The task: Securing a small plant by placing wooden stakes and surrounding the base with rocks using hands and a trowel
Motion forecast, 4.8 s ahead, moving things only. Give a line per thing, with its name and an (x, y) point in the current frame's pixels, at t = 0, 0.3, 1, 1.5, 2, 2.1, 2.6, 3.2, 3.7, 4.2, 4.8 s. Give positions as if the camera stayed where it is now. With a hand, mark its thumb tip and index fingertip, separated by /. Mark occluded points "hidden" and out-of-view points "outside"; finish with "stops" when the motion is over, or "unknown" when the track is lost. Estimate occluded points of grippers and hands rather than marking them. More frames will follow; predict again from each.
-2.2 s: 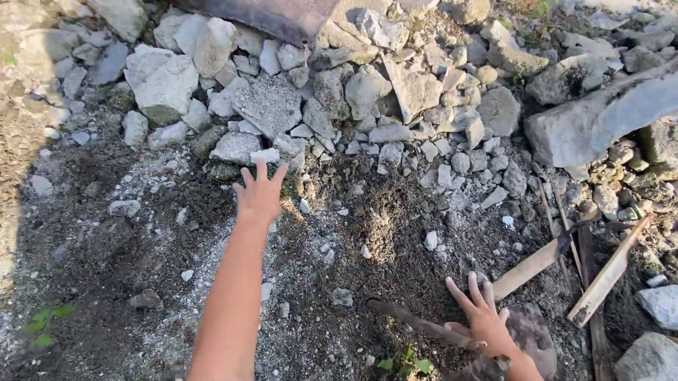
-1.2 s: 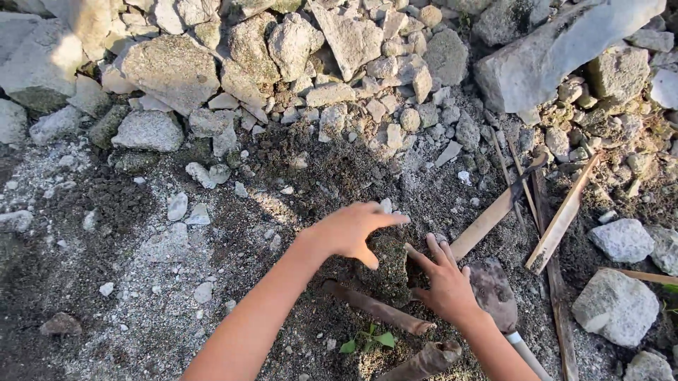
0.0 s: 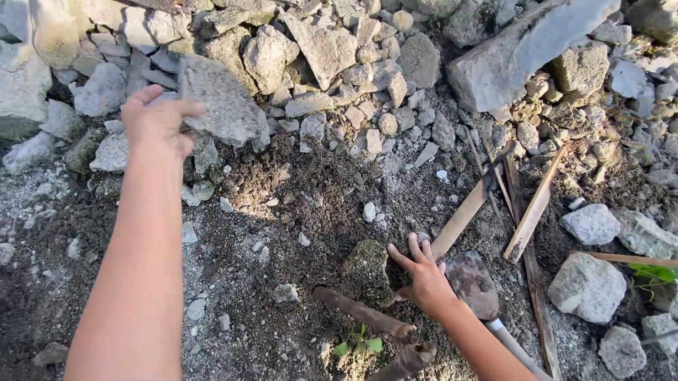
flat speckled concrete slab: (220, 101) (420, 181) (407, 288) (421, 289) stops
grey wedge-shaped rock: (110, 153) (110, 153) (110, 153) (110, 153) (110, 153) (110, 153) (110, 153) (151, 162) (307, 262) (302, 277) (302, 277)
small narrow grey rock: hidden (236, 142) (236, 142) (236, 142) (236, 142) (236, 142) (257, 223) (281, 318) (303, 339) hidden hidden
left hand: (202, 109)/(157, 88) (401, 200)/(369, 154) (275, 337)/(272, 301) (275, 347)/(268, 303) (133, 220)/(134, 207) (92, 189)/(102, 161) (133, 184)/(146, 110) (156, 188)/(153, 157) (280, 279)/(306, 261) (251, 235)/(255, 202) (20, 84)/outside
right hand: (399, 294)/(388, 246) (475, 180)/(435, 190) (427, 265)/(421, 253) (407, 215)/(407, 201) (373, 152)/(358, 124) (338, 130)/(325, 100) (207, 157)/(212, 120) (262, 336)/(279, 291) (281, 351)/(320, 328) (255, 310)/(283, 292) (79, 183)/(129, 150)

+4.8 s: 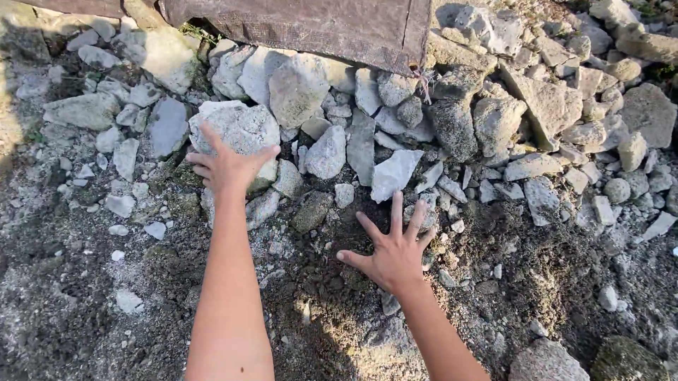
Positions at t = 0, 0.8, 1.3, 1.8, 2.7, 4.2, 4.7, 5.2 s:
large pale angular rock: (299, 90) (293, 99) (337, 273) outside outside stops
rough dark grey rock: (453, 127) (453, 127) (453, 127) (453, 127) (453, 127) outside outside outside
left hand: (284, 153)/(208, 123) (321, 94)/(326, 76) (310, 272)/(297, 228) outside outside outside outside (546, 380)/(571, 350)
right hand: (335, 254)/(361, 215) (342, 261)/(354, 232) (407, 365)/(436, 263) outside outside outside outside outside

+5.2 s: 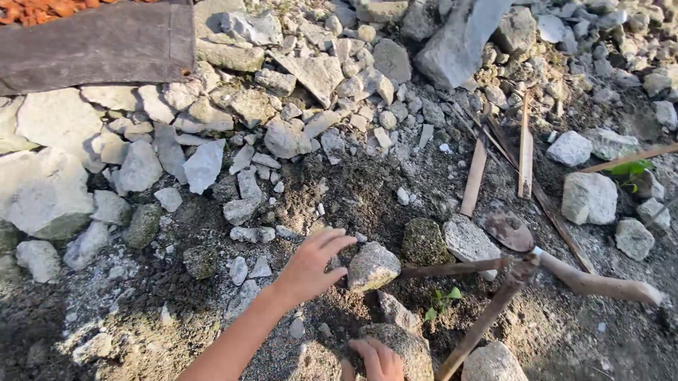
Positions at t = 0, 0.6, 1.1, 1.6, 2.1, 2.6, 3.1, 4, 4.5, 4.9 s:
rough dark grey rock: (400, 351) (400, 351) (400, 351) (415, 370) (409, 371) stops
rounded beige rock: (286, 139) (292, 147) outside outside (502, 317) (512, 328) stops
flat bluish-white stone shard: (204, 165) (204, 165) (204, 165) (204, 165) (204, 165) (204, 165) (204, 165) outside (483, 267) (482, 265)
left hand: (347, 269)/(357, 241) (295, 165)/(280, 140) outside/(448, 368) outside/(427, 365) outside/(429, 374) (348, 311)/(347, 281) (252, 201)/(225, 169) outside outside/(405, 369) (415, 245)/(421, 235)
right hand: (343, 355)/(352, 341) (302, 335)/(302, 312) outside/(501, 372) outside (495, 335)/(524, 300) (452, 369)/(458, 355) (298, 294)/(304, 256) (516, 380)/(536, 342) (503, 283)/(500, 261) (597, 256)/(596, 238)

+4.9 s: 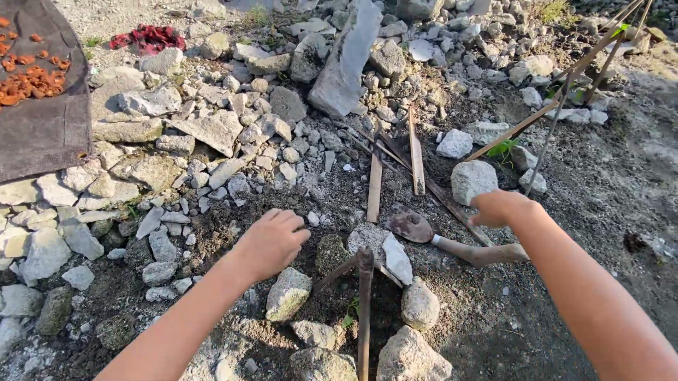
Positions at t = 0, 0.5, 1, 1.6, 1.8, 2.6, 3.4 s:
pale split bamboo stakes: (415, 153) (415, 153) (407, 157) (415, 137) (413, 159) (410, 153) (352, 143)
long dark wooden slat: (440, 196) (440, 196) (440, 196) (440, 196) (440, 196) (404, 196) (423, 186)
left hand: (300, 249)/(306, 239) (432, 269)/(423, 264) (416, 278)/(404, 259) (420, 279)/(405, 259) (421, 282)/(405, 263) (416, 288)/(401, 269) (420, 276)/(410, 271)
right hand: (467, 221)/(468, 207) (427, 192)/(432, 197) (415, 194)/(422, 185) (424, 173)/(433, 174) (427, 190)/(434, 188) (419, 180)/(426, 170) (371, 194)/(373, 190)

